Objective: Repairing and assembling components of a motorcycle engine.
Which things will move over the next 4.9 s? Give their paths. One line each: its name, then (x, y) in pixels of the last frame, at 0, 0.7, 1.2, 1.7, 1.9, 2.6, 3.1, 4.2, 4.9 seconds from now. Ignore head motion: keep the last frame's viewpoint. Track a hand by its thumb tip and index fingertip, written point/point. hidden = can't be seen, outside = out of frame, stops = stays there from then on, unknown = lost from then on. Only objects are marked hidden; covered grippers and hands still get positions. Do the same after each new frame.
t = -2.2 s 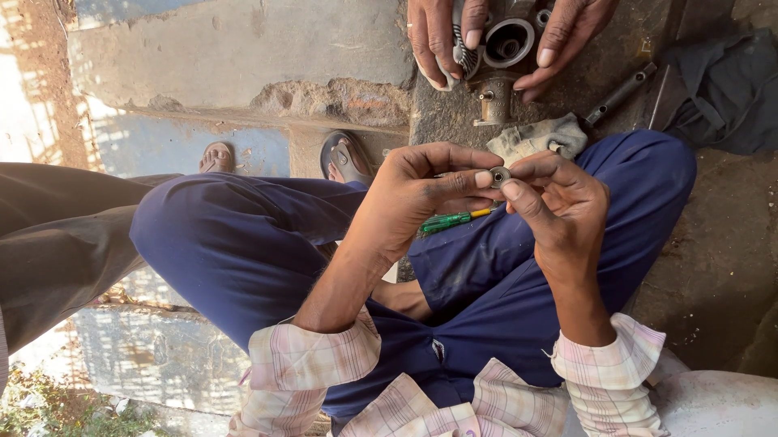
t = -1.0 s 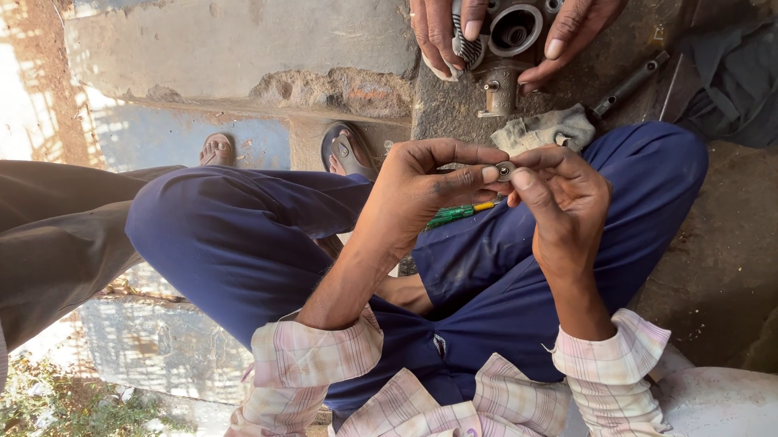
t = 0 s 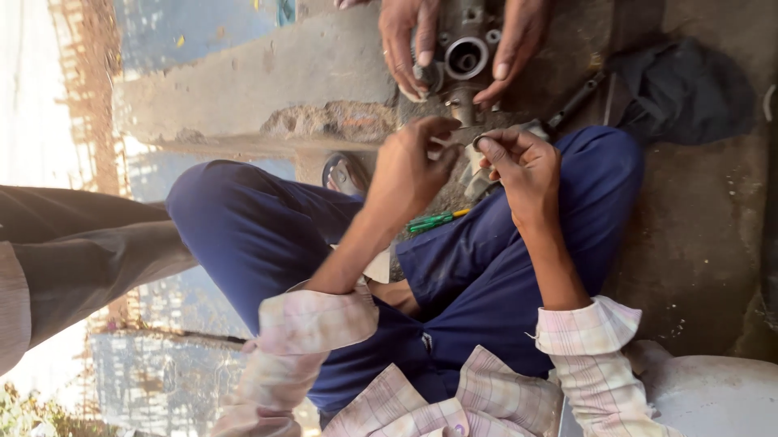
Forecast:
small round metal spring retainer: (479, 144) (483, 145) (488, 76) (481, 59) (482, 54) (472, 56) (466, 57) hidden hidden
metal engine cylinder head: (464, 55) (464, 55) (464, 55) (464, 55) (464, 55) (464, 55) (464, 55) (448, 59) (461, 53)
left hand: (459, 147)/(458, 126) (461, 72)/(465, 47) (470, 75)/(470, 45) (467, 74)/(462, 50) (466, 76)/(458, 53) (458, 56)/(443, 18) (439, 65)/(432, 24) (460, 78)/(428, 55) (462, 72)/(438, 58)
right hand: (480, 142)/(480, 139) (485, 145)/(486, 138) (490, 77)/(494, 68) (483, 52)/(485, 49) (480, 49)/(484, 51) (474, 52)/(504, 28) (467, 53)/(488, 37) (469, 75)/(484, 55) (477, 70)/(491, 52)

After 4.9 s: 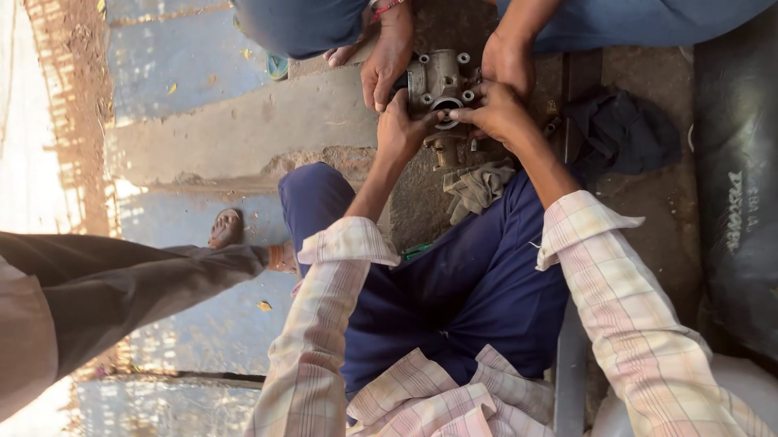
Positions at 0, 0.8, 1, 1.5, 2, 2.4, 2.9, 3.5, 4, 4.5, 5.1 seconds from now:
metal engine cylinder head: (444, 96) (441, 82) (440, 77) (443, 76) (443, 73) (445, 75) (445, 74) (443, 80) (443, 75) (445, 68) (449, 80)
left hand: (442, 113)/(420, 103) (440, 107)/(426, 92) (440, 106)/(426, 90) (441, 108)/(424, 99) (436, 111)/(412, 94) (434, 116)/(410, 97) (429, 116)/(408, 97) (432, 111)/(408, 93) (429, 112)/(408, 93) (436, 106)/(407, 83) (434, 111)/(413, 89)
right hand: (452, 112)/(462, 99) (448, 114)/(463, 97) (449, 112)/(462, 97) (450, 114)/(465, 100) (445, 118)/(467, 102) (446, 119)/(467, 101) (445, 119)/(466, 101) (448, 117)/(468, 94) (449, 116)/(466, 95) (450, 112)/(468, 85) (451, 118)/(466, 95)

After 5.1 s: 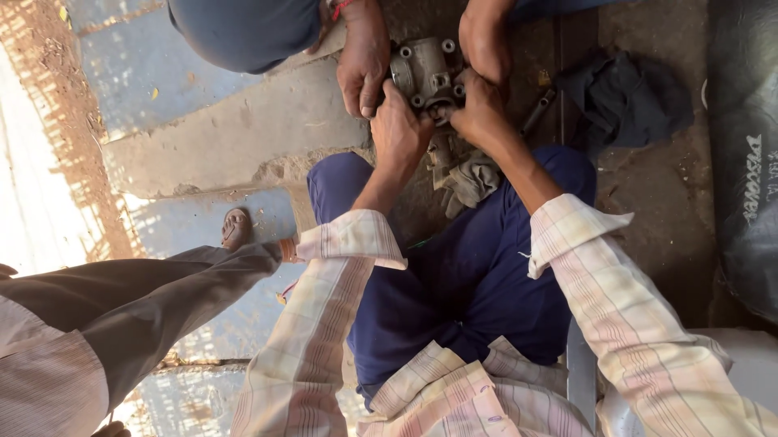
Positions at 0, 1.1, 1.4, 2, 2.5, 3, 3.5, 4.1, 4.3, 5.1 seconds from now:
metal engine cylinder head: (430, 89) (428, 83) (429, 83) (430, 88) (436, 85) (433, 85) (437, 86) (436, 103) (441, 93) (439, 78)
left hand: (421, 112)/(394, 88) (439, 112)/(407, 88) (439, 113)/(404, 90) (428, 114)/(401, 78) (431, 110)/(414, 73) (432, 111)/(403, 88) (431, 108)/(410, 96) (438, 99)/(404, 89) (440, 100)/(406, 88) (442, 101)/(412, 86)
right hand: (443, 107)/(459, 77) (443, 100)/(460, 75) (441, 104)/(461, 78) (440, 105)/(461, 79) (445, 106)/(463, 81) (440, 104)/(466, 71) (444, 102)/(467, 72) (452, 112)/(480, 67) (452, 109)/(474, 76) (446, 97)/(467, 67)

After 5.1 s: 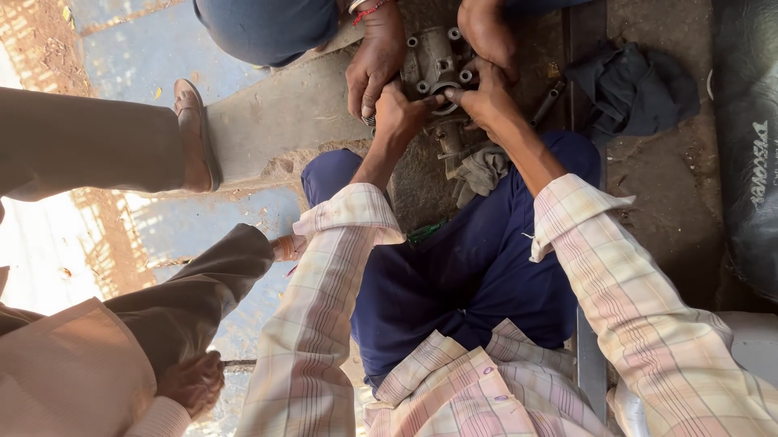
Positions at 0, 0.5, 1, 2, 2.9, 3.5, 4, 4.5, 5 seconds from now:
metal engine cylinder head: (439, 75) (438, 73) (443, 71) (442, 58) (446, 46) (447, 31) (448, 31) (450, 31) (408, 28)
left hand: (442, 97)/(413, 83) (439, 98)/(414, 93) (437, 96)/(415, 92) (443, 84)/(413, 78) (454, 65)/(417, 46) (459, 54)/(414, 49) (460, 58)/(405, 42) (466, 55)/(417, 44) (368, 38)/(351, 49)
right hand: (446, 94)/(465, 67) (446, 93)/(471, 62) (452, 93)/(480, 62) (450, 78)/(471, 49) (492, 133)/(489, 103) (608, 238)/(558, 228) (670, 210)/(657, 203) (702, 166)/(589, 175) (599, 165)/(626, 151)

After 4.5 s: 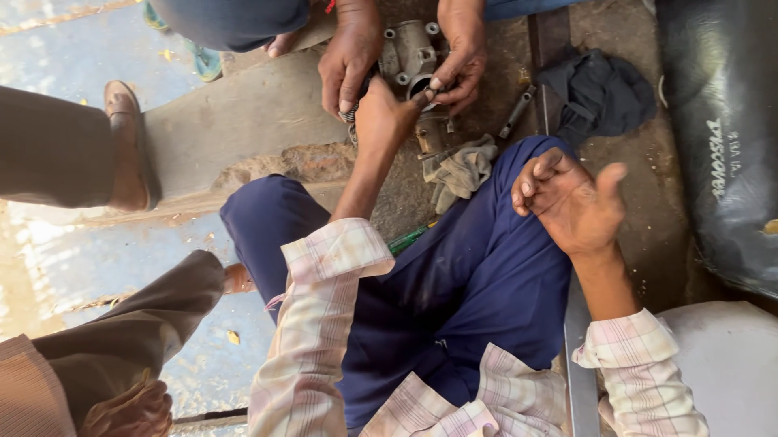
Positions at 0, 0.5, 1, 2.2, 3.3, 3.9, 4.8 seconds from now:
tubular metal socket wrench: (518, 112) (518, 112) (518, 112) (418, 98) (393, 115) (362, 107) (405, 113)
light grey rag: (459, 171) (459, 171) (459, 171) (441, 157) (472, 161) (452, 135) (435, 118)
metal engine cylinder head: (416, 70) (386, 64) stops
left hand: (429, 91)/(385, 83) (348, 72)/(333, 80) (343, 93)/(349, 82) (435, 107)/(439, 101) (431, 104)/(446, 97) (401, 92)/(421, 78) (436, 141)/(441, 97)
right hand: (630, 165)/(545, 183) (550, 176)/(570, 163) (540, 98)/(537, 85) (471, 143)/(474, 137) (498, 97)/(488, 111) (495, 121)/(492, 102) (485, 125)/(486, 99)

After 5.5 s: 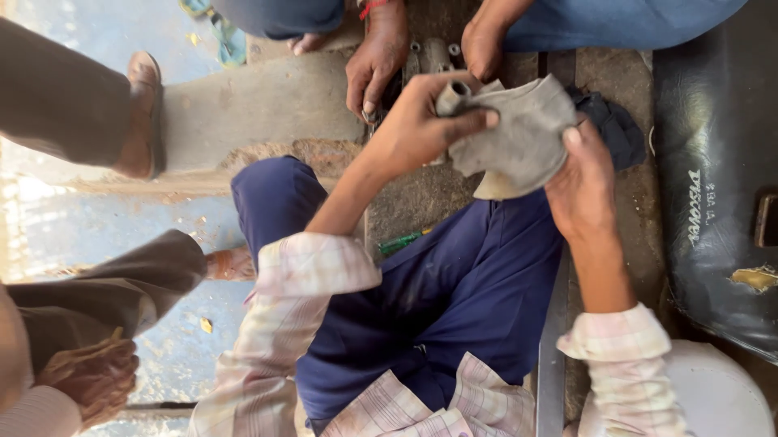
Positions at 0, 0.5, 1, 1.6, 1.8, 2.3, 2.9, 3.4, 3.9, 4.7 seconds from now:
tubular metal socket wrench: (451, 101) (512, 204) (406, 183) (445, 166) (484, 178) (461, 269) (455, 251) (460, 232) (443, 211) (597, 137)
light grey rag: (515, 137) (505, 256) (515, 209) (522, 200) (615, 165) (502, 211) (512, 209) (509, 211) (516, 208) (712, 209)
left hand: (493, 116)/(482, 107) (539, 249)/(556, 219) (447, 183)/(441, 176) (486, 192)/(477, 176) (518, 196)/(508, 167) (462, 280)/(483, 239) (472, 265)/(467, 245) (479, 237)/(473, 229) (456, 222)/(449, 198) (587, 173)/(609, 145)
right hand: (569, 139)/(558, 118) (531, 282)/(509, 189) (567, 232)/(542, 198) (590, 186)/(579, 172) (652, 205)/(647, 183) (524, 305)/(525, 290) (535, 275)/(546, 268) (551, 261)/(553, 265) (592, 253)/(589, 253) outside

